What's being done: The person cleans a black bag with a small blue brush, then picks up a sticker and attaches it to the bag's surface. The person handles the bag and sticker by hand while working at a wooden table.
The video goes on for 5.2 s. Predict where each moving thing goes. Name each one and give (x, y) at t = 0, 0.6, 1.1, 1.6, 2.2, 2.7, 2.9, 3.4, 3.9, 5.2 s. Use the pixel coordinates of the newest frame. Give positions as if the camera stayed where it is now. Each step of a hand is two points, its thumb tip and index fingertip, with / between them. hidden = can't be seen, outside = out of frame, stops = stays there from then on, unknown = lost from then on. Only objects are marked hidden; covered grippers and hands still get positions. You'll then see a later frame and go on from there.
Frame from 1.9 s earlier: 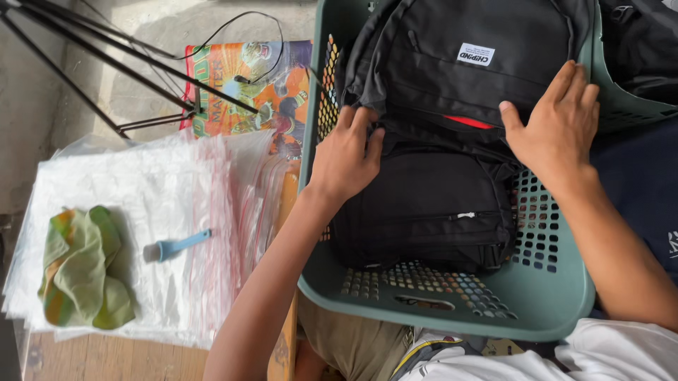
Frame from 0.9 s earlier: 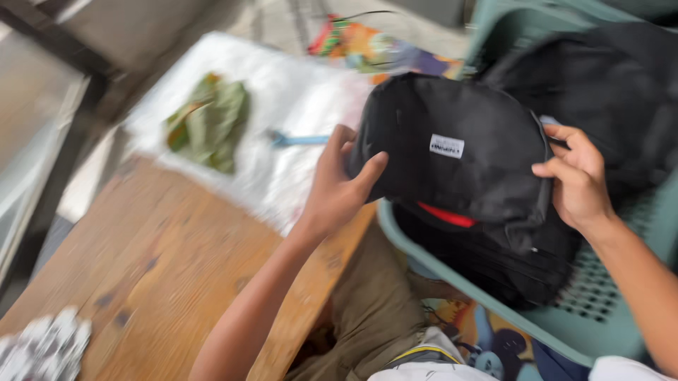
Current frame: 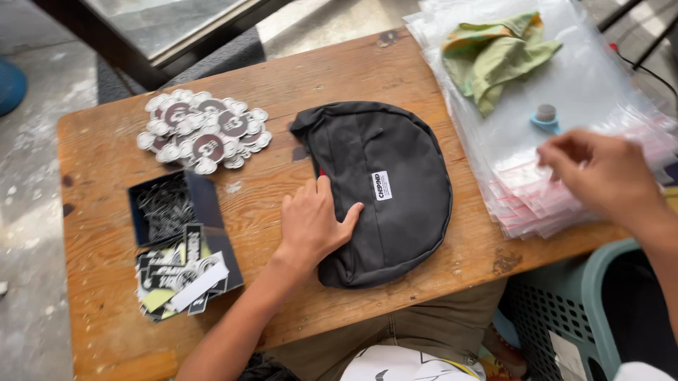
small light blue brush: (555, 129) (557, 126) (412, 209) (420, 146) (394, 115) (400, 226) (410, 236) (426, 211) (381, 121) (467, 118)
left hand: (360, 206)/(325, 197) (395, 207)/(357, 207) (359, 204)/(350, 211) (360, 203)/(351, 209) (359, 201)/(352, 206) (360, 201)/(353, 206) (361, 202)/(355, 207) (359, 201)/(350, 209) (356, 200)/(348, 209) (365, 196)/(369, 178)
right hand: (543, 151)/(540, 159) (557, 131)/(577, 122) (422, 209)/(400, 191) (430, 157)/(421, 144) (395, 121)/(393, 111) (405, 228)/(403, 224) (420, 234)/(412, 233) (429, 214)/(432, 212) (380, 125)/(382, 118) (479, 133)/(470, 129)

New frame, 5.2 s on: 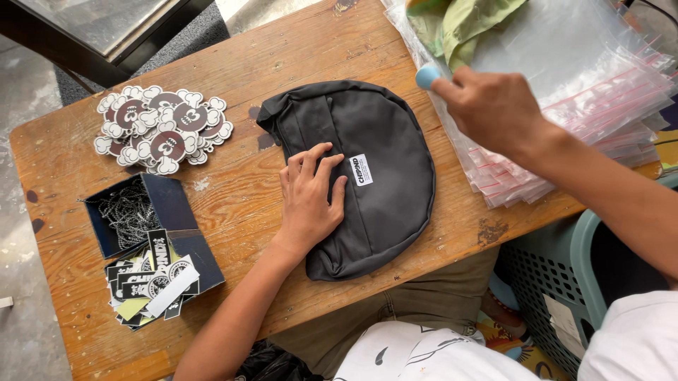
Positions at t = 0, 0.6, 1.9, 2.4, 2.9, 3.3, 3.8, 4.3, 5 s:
small light blue brush: (441, 83) (431, 119) (378, 222) (315, 107) (358, 212) (359, 226) (318, 104) (408, 107) (369, 248)
left hand: (340, 179)/(342, 160) (341, 180)/(342, 162) (299, 177)/(305, 152) (293, 181)/(287, 152) (304, 183)/(298, 154) (308, 186)/(302, 156) (309, 188)/(303, 154) (312, 188)/(308, 153) (311, 188)/(310, 152)
right hand: (455, 99)/(445, 95) (441, 126)/(437, 122) (390, 226)/(371, 210) (316, 118)/(314, 101) (376, 218)/(355, 205) (372, 230)/(363, 226) (321, 110)/(322, 100) (412, 115)/(417, 103) (371, 251)/(366, 246)

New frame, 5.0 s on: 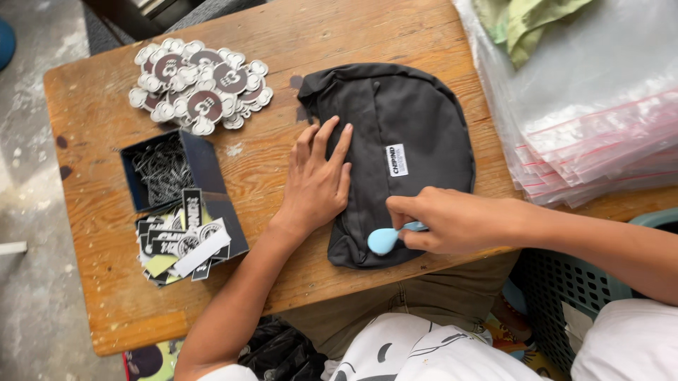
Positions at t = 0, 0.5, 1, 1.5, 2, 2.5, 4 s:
black crescent bag with white label: (393, 165) (391, 167) (395, 166) (399, 168) (406, 161) stops
small light blue brush: (403, 233) (490, 141) (500, 70) (531, 118) (521, 145) (500, 186) (486, 104)
left hand: (346, 165)/(350, 127) (345, 167)/(352, 129) (350, 167)/(357, 130) (501, 144)/(458, 158) (463, 132)/(450, 157) (455, 130)/(448, 158) (470, 146)/(453, 159)
right hand: (405, 235)/(399, 230) (506, 146)/(499, 142) (501, 85)/(506, 75) (529, 125)/(537, 121) (526, 150)/(524, 144) (504, 195)/(505, 187) (482, 105)/(491, 103)

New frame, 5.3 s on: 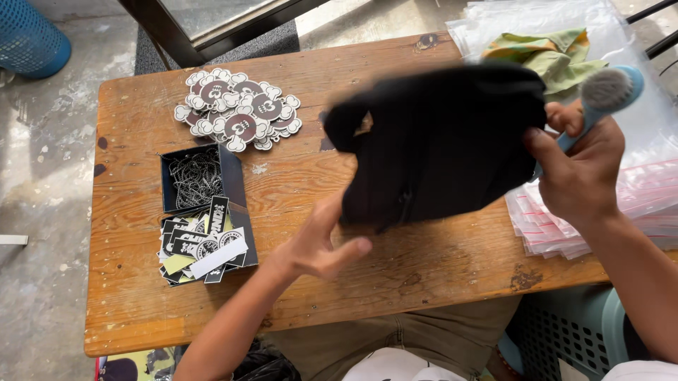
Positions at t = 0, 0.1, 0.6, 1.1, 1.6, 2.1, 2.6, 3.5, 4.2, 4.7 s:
black crescent bag with white label: (440, 143) (430, 173) (408, 204) stops
small light blue brush: (583, 116) (576, 110) (472, 143) (437, 160) (407, 111) (460, 135) (480, 218) (483, 196) (487, 177) (408, 196)
left hand: (367, 239)/(376, 188) (376, 223)/(376, 215) (370, 199)/(362, 193) (365, 196)/(361, 160) (372, 202)/(378, 170) (371, 202)/(379, 170) (371, 199)/(381, 170) (371, 202)/(380, 171) (373, 203)/(381, 172) (351, 185)/(349, 152)
right hand: (531, 132)/(574, 139) (523, 127)/(561, 136) (461, 156)/(472, 154) (439, 159)/(441, 153) (413, 116)/(407, 108) (467, 138)/(462, 129) (483, 217)/(487, 222) (487, 203)/(490, 199) (493, 185)/(499, 177) (417, 201)/(399, 182)

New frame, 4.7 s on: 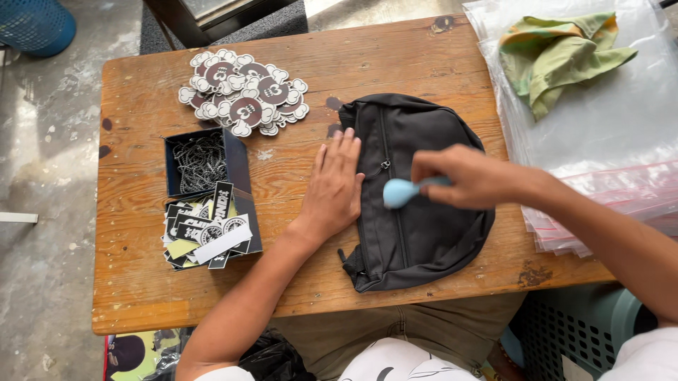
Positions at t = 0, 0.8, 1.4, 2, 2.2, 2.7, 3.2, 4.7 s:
small light blue brush: (418, 187) (387, 147) (404, 194) (410, 274) (431, 231) (417, 119) (478, 154) (515, 187)
left hand: (360, 174)/(359, 139) (358, 176)/(339, 128) (360, 178)/(370, 145) (377, 188)/(375, 149) (387, 201)/(388, 155) (383, 198)/(392, 160) stops
right hand: (428, 192)/(410, 173) (395, 147)/(391, 140) (409, 204)/(407, 195) (417, 272)/(412, 275) (447, 238)/(431, 226) (423, 126)/(422, 117) (482, 161)/(489, 155) (526, 201)/(531, 193)

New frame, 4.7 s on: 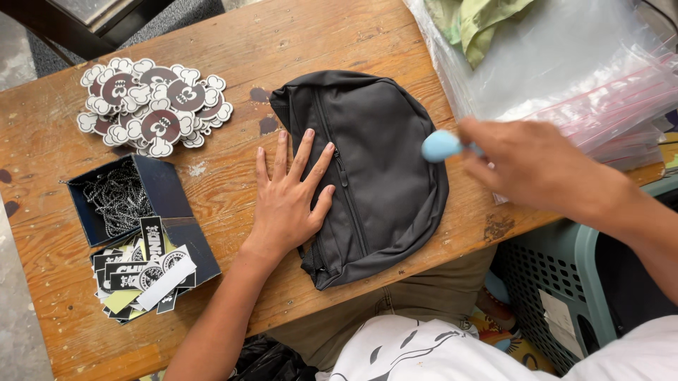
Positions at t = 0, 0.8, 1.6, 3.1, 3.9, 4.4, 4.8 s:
small light blue brush: (460, 147) (464, 142) (376, 98) (508, 126) (457, 115) (452, 127) (460, 150)
left hand: (333, 190)/(333, 146) (333, 189)/(332, 146) (336, 188)/(332, 144) (456, 148)/(430, 156) (452, 170)/(436, 187) (445, 165)/(432, 175) (380, 172)/(383, 166)
right hand: (473, 159)/(476, 150) (473, 152)/(477, 148) (381, 108)/(378, 90) (511, 130)/(518, 125) (461, 116)/(462, 111) (455, 130)/(459, 126) (474, 168)/(472, 148)

